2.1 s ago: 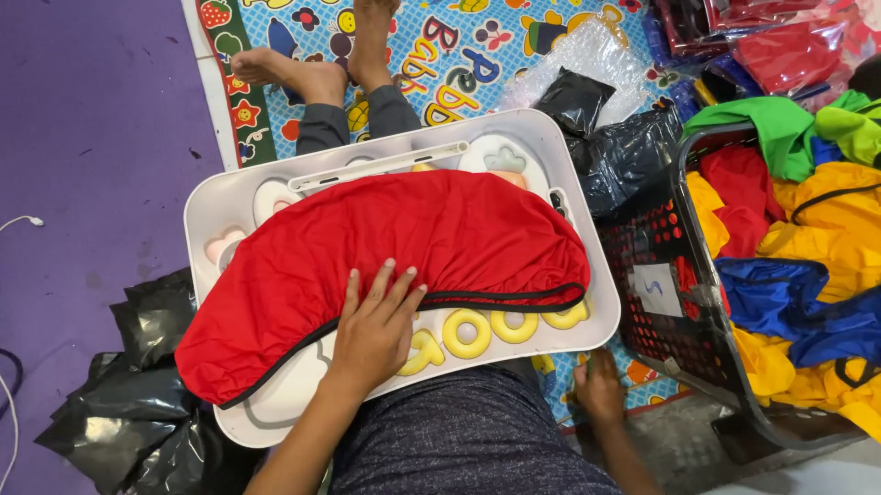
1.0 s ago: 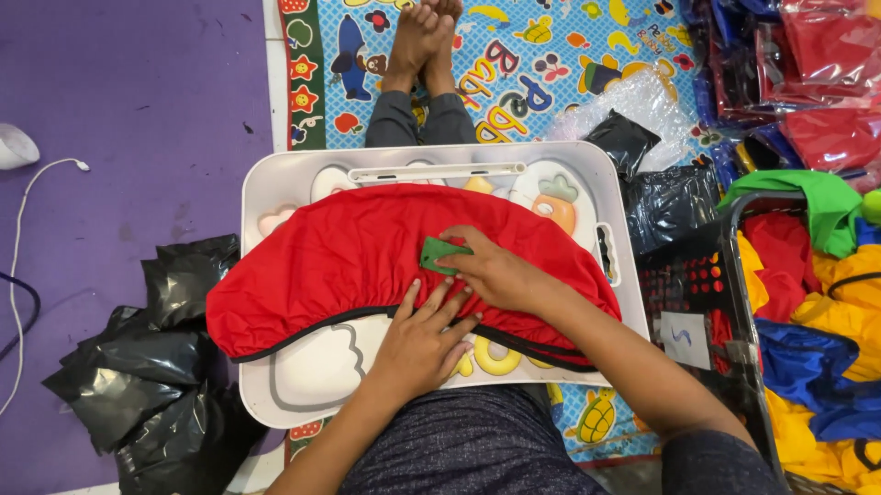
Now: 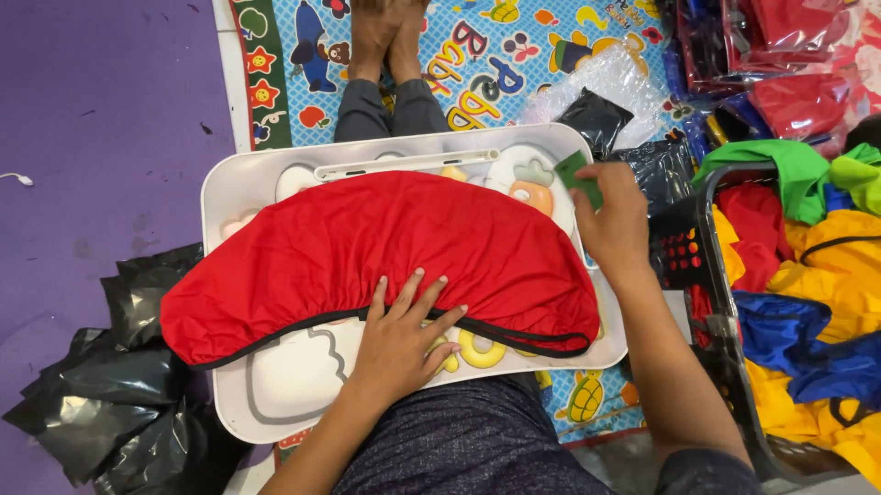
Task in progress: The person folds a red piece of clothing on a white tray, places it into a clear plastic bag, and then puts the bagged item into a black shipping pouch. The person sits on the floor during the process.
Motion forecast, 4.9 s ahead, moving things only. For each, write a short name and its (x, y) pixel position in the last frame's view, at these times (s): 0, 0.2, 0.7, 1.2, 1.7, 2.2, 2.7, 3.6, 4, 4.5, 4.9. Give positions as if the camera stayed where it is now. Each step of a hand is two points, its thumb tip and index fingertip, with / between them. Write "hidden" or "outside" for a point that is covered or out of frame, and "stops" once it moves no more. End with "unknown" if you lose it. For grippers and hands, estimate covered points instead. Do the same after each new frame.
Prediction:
red cloth with black trim: (385, 241) (385, 247) (388, 246) (432, 234) (451, 246) (450, 248) (450, 238) (448, 242) (434, 242) (428, 234) (417, 234)
small green card: (578, 179) (526, 251) (641, 242) (444, 261) (438, 158) (408, 199) (332, 265) (499, 158) (550, 205) (577, 252) (637, 263)
left hand: (460, 345)/(465, 311) (462, 347)/(466, 310) (462, 351)/(463, 310) (426, 332)/(419, 285) (458, 351)/(453, 293) (363, 330)/(348, 285) (336, 347)/(328, 321) (358, 333)/(351, 299) (449, 329)/(461, 290) (459, 315)/(457, 274) (452, 309)/(440, 269)
right hand: (576, 194)/(578, 176) (544, 261)/(535, 249) (636, 250)/(641, 251) (457, 265)/(452, 265) (455, 165)/(446, 164) (421, 210)/(418, 206) (348, 263)/(340, 262) (507, 172)/(504, 167) (552, 216)/(552, 212) (585, 263)/(583, 255) (641, 276)/(639, 269)

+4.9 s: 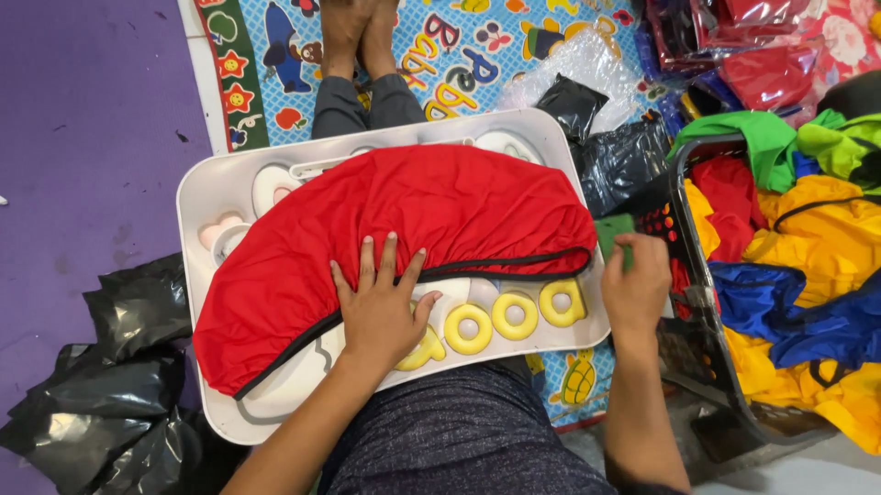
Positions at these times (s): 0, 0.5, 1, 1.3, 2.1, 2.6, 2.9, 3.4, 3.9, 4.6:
red cloth with black trim: (396, 220) (396, 227) (392, 223) (398, 226) (421, 223) (447, 225) (484, 216) (408, 223) (404, 227) (386, 234)
small green card: (615, 238) (623, 347) hidden hidden hidden hidden hidden hidden hidden hidden
left hand: (435, 294)/(421, 254) (500, 302)/(506, 261) (469, 283)/(477, 245) (439, 230)/(449, 197) (407, 176)/(417, 153) (270, 351)/(257, 346) (308, 295)/(298, 282) (303, 296)/(324, 296) (321, 302)/(288, 280) (292, 302)/(282, 266)
right hand: (620, 251)/(617, 244) (641, 348)/(631, 344) (610, 316)/(603, 309) (637, 263)/(642, 249) (579, 265)/(611, 250) (634, 258)/(647, 254) (673, 260)/(679, 234) (334, 325)/(332, 284) (428, 284)/(422, 257) (437, 279)/(427, 247)

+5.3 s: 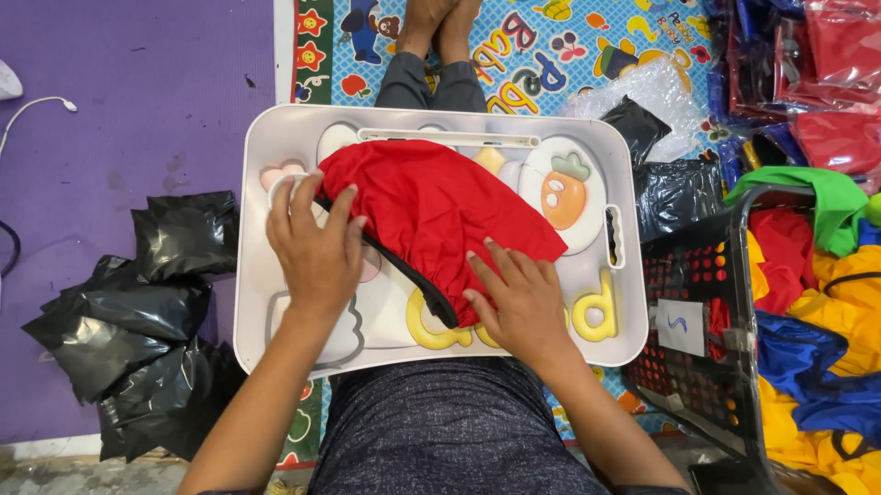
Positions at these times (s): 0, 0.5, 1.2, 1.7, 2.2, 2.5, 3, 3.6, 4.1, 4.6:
red cloth with black trim: (438, 220) (445, 230) (445, 245) (449, 247) (442, 258) (436, 272) (431, 275) (429, 280) (438, 276) (460, 240)
left hand: (362, 214)/(352, 190) (405, 312)/(436, 287) (408, 330)/(429, 283) (416, 277)/(419, 232) (412, 241)/(409, 203) (404, 233)/(403, 207) (389, 234)/(403, 213) (412, 252)/(416, 194) (399, 214)/(413, 201) (425, 229)/(396, 174)
right hand: (465, 293)/(467, 256) (481, 260)/(476, 236) (441, 161)/(443, 144) (422, 149)/(431, 129) (431, 191)/(421, 139) (442, 207)/(420, 190) (438, 250)/(428, 217) (459, 263)/(463, 227) (475, 269)/(479, 225) (450, 286)/(462, 242)

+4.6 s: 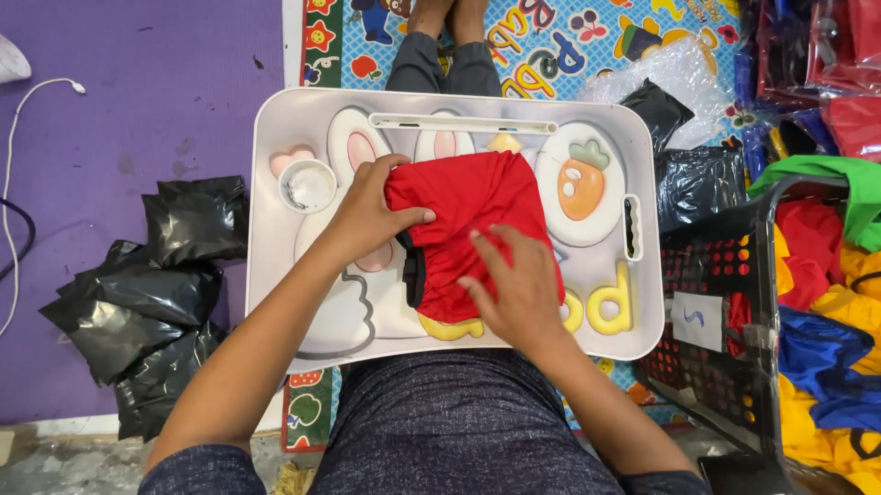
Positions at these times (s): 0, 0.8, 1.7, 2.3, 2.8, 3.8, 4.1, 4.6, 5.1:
red cloth with black trim: (471, 231) (465, 188) (476, 224) (466, 225) (466, 224) (465, 188) (469, 178) (473, 206) (479, 209)
left hand: (435, 220)/(405, 162) (408, 223)/(413, 170) (443, 277)/(456, 259) (433, 274)/(442, 221) (428, 250)/(445, 222) (421, 245)/(402, 180) (471, 272)/(489, 257) (440, 277)/(466, 248) (449, 280)/(467, 255)
right hand: (459, 278)/(472, 233) (453, 259)/(446, 237) (527, 212)/(539, 199) (474, 231)/(482, 187) (474, 226)/(473, 184) (529, 228)/(546, 202) (496, 236)/(488, 219) (496, 257)/(541, 214) (472, 284)/(469, 242)

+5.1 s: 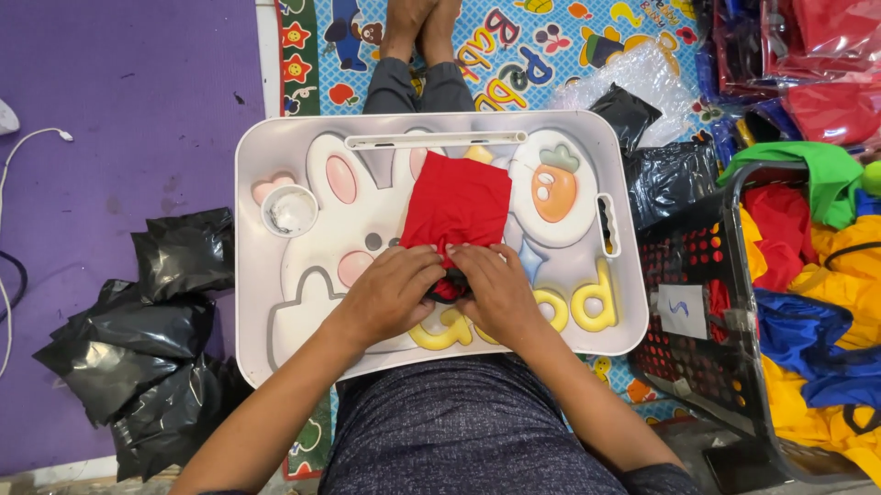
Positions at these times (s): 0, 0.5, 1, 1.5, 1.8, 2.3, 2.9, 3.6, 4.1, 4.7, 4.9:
red cloth with black trim: (457, 220) (460, 251) (458, 257) (464, 249) (452, 257) (449, 259) (458, 262) (461, 258) (451, 242) (445, 240) (445, 235)
left hand: (434, 291)/(448, 266) (452, 260)/(459, 219) (416, 282)/(416, 236) (455, 291)/(469, 258) (460, 296)/(454, 264) (424, 282)/(426, 265) (434, 275)/(439, 250) (434, 276)/(452, 246) (446, 250)/(432, 212) (428, 220)/(425, 200) (464, 264)/(455, 213)
right hand: (458, 294)/(450, 253) (487, 227)/(504, 193) (480, 227)/(499, 206) (484, 224)/(498, 195) (470, 246)/(467, 228) (478, 260)/(472, 243) (453, 306)/(454, 262) (464, 338)/(464, 262) (482, 223)/(479, 222) (440, 259)/(442, 214) (440, 260)/(445, 214)

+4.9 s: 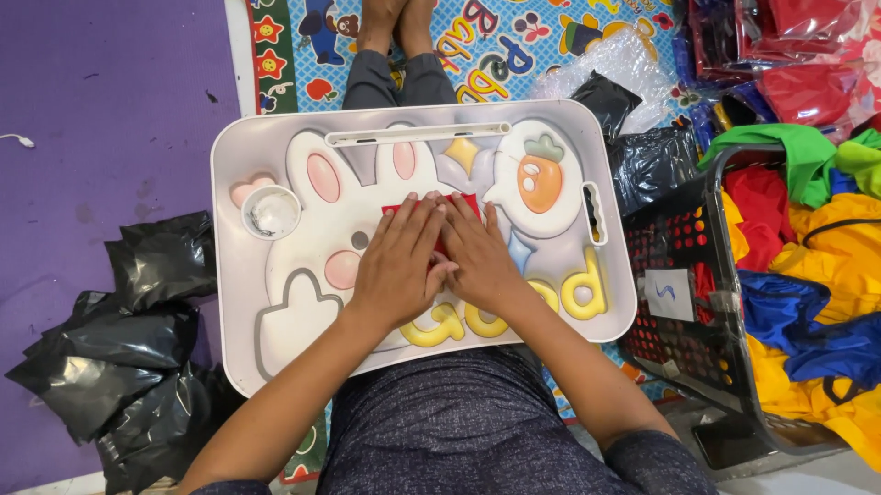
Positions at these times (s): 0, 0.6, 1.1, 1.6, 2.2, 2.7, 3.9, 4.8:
red cloth with black trim: (434, 231) (440, 235) (439, 232) (438, 229) (441, 227) (440, 223) (450, 222) (450, 206)
left hand: (454, 259)/(443, 209) (436, 243)/(435, 205) (427, 245)/(431, 204) (443, 254)/(445, 211) (440, 254)/(446, 209) (435, 250)/(444, 205) (456, 250)/(460, 208) (463, 235)/(455, 187)
right hand: (430, 256)/(433, 209) (446, 254)/(457, 202) (437, 260)/(439, 211) (455, 243)/(454, 195) (464, 245)/(473, 202) (443, 248)/(450, 202) (481, 259)/(488, 213) (586, 166)/(590, 140)

